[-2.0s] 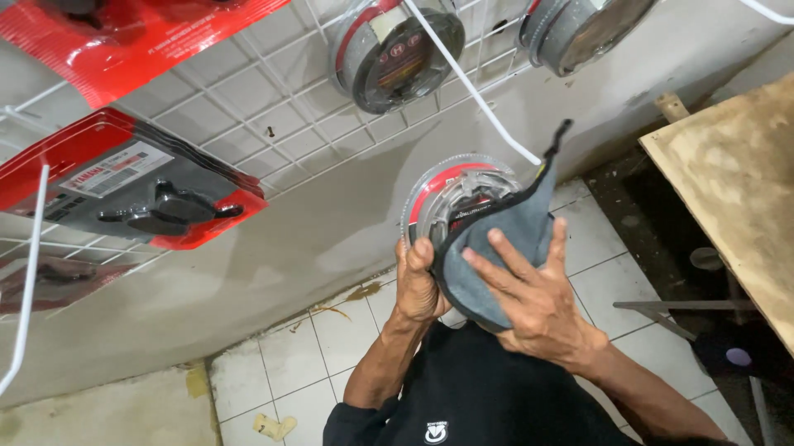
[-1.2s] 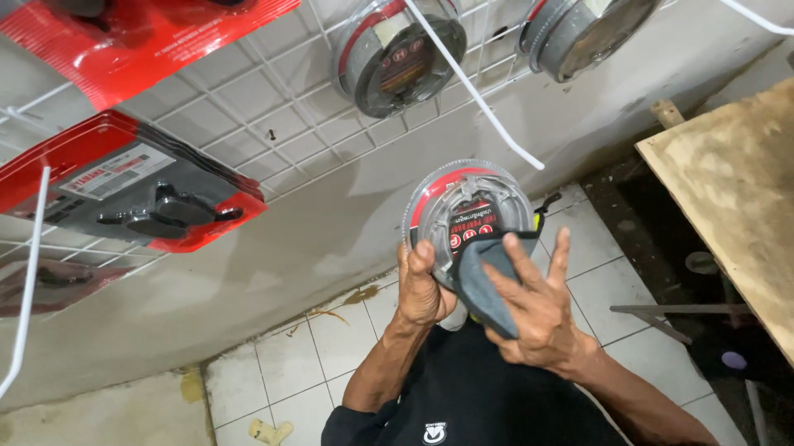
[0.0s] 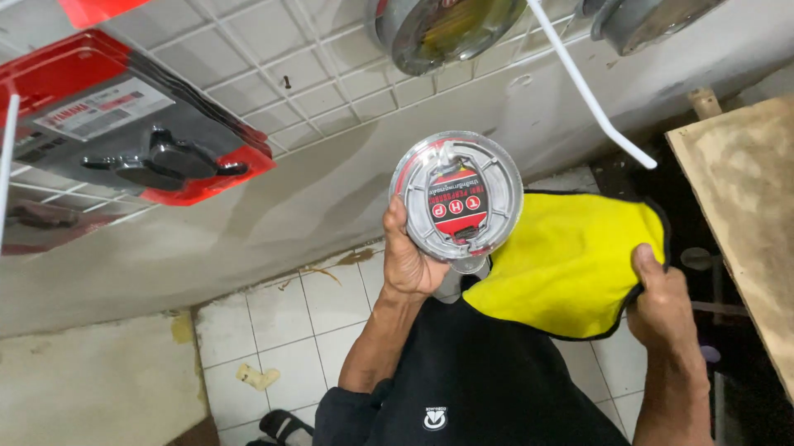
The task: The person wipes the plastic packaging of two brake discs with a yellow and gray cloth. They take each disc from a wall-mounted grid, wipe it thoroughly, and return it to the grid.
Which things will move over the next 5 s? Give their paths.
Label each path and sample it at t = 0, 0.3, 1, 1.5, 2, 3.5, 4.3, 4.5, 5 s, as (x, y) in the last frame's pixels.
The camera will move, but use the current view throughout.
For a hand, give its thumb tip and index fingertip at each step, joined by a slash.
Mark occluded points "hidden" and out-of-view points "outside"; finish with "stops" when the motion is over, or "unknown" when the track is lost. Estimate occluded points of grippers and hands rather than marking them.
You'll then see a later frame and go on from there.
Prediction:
brake disc in round clear plastic package: (457, 198) (476, 200) (498, 213) (498, 217) (508, 205) (493, 226) (501, 216) (497, 214) (480, 202)
yellow and gray cloth: (573, 263) (592, 284) (560, 224) (551, 207) (553, 214) (525, 241) (563, 238) (563, 223) (538, 202)
left hand: (395, 203)/(434, 169) (412, 193)/(454, 169) (462, 211)/(502, 244) (460, 213)/(498, 257) (469, 208)/(495, 250) (473, 257)/(489, 244) (490, 249)/(477, 188) (482, 249)/(476, 195) (466, 235)/(474, 199)
right hand: (648, 253)/(625, 266) (689, 308)/(634, 282) (495, 269)/(506, 264) (488, 271)/(463, 225) (489, 260)/(488, 218) (545, 210)/(533, 192) (522, 230)/(521, 216) (537, 236)/(532, 244) (495, 256)/(508, 192)

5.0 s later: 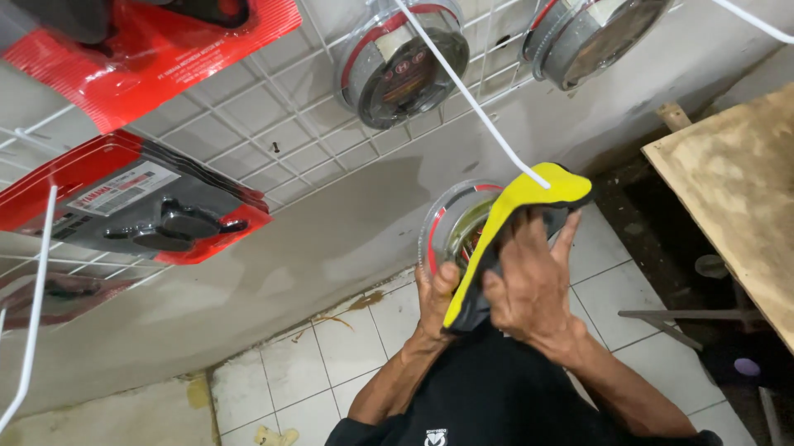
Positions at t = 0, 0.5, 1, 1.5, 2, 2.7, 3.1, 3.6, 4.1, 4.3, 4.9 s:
brake disc in round clear plastic package: (462, 230) (445, 242) (425, 257) (431, 257) (446, 250) (465, 237) (436, 241) (444, 239) (447, 249) (448, 257) (440, 256)
yellow and gray cloth: (511, 223) (488, 245) (452, 272) (471, 289) (576, 270) (497, 265) (472, 266) (487, 242) (491, 255) (501, 255) (494, 249)
left hand: (452, 261)/(457, 228) (411, 274)/(431, 259) (397, 291)/(418, 271) (414, 290)/(429, 264) (393, 276)/(409, 237) (460, 291)/(450, 261) (466, 292)/(453, 255) (447, 283)/(444, 246) (430, 284)/(437, 247) (426, 282)/(436, 248) (420, 284)/(434, 252)
right hand: (481, 277)/(484, 218) (470, 313)/(466, 272) (441, 318)/(458, 251) (460, 327)/(447, 302) (504, 314)/(503, 280) (487, 331)/(476, 260) (438, 374)/(453, 272) (482, 297)/(487, 247) (468, 309)/(469, 263) (477, 302)/(478, 257) (467, 304)/(460, 267)

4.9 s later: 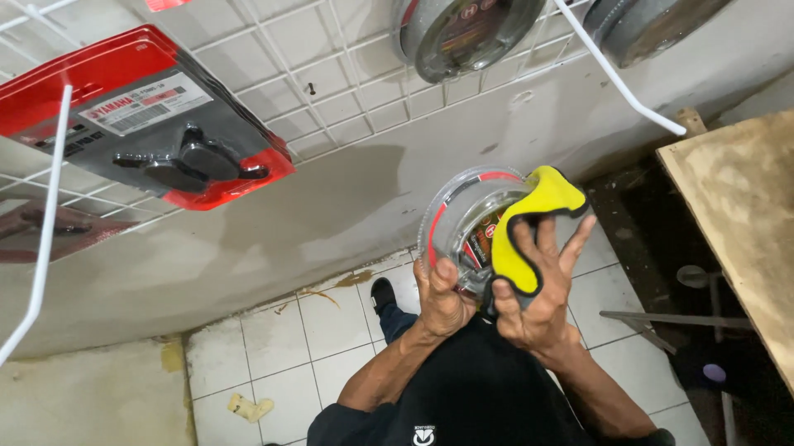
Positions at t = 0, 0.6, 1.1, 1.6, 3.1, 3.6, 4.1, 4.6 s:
brake disc in round clear plastic package: (471, 228) (472, 218) (478, 215) (483, 215) (492, 217) (491, 239) (487, 243) (491, 231)
yellow and gray cloth: (531, 225) (528, 233) (530, 223) (535, 230) (534, 261) (530, 271) (526, 273) (510, 277)
left hand: (447, 256)/(464, 224) (446, 257)/(457, 216) (452, 257)/(469, 215) (458, 255)/(474, 221) (447, 230)/(477, 195) (450, 213)/(484, 211) (457, 211)/(486, 216) (466, 213)/(494, 216)
right hand: (495, 281)/(492, 241) (490, 292)/(492, 254) (487, 287)/(490, 242) (486, 303)/(478, 259) (526, 273)/(532, 226) (517, 287)/(511, 248) (521, 280)/(509, 251) (501, 285)/(487, 250)

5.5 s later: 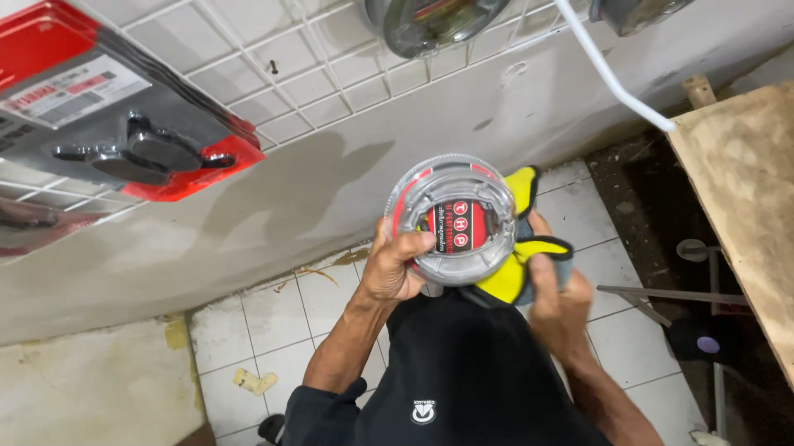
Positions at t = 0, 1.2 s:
brake disc in round clear plastic package: (453, 221) (472, 224)
left hand: (437, 236)/(447, 199) (453, 261)/(460, 206)
right hand: (546, 251)/(535, 228) (548, 222)/(524, 216)

